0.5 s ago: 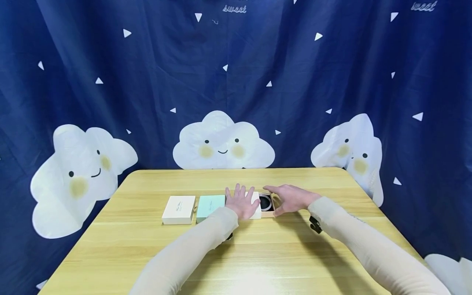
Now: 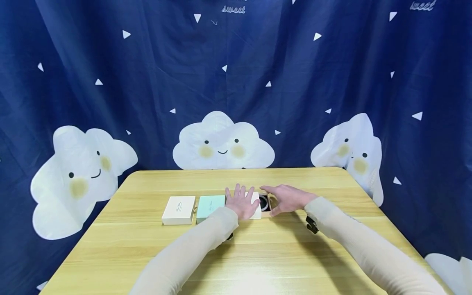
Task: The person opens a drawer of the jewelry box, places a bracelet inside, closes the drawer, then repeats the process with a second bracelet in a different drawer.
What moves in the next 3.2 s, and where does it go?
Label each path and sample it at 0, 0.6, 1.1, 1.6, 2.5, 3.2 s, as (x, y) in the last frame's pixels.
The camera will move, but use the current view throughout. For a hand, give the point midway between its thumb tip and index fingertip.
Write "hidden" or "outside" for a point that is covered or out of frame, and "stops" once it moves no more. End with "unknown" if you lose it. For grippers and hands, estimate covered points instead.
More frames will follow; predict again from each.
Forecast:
right hand: (264, 202) (256, 203) (255, 203) stops

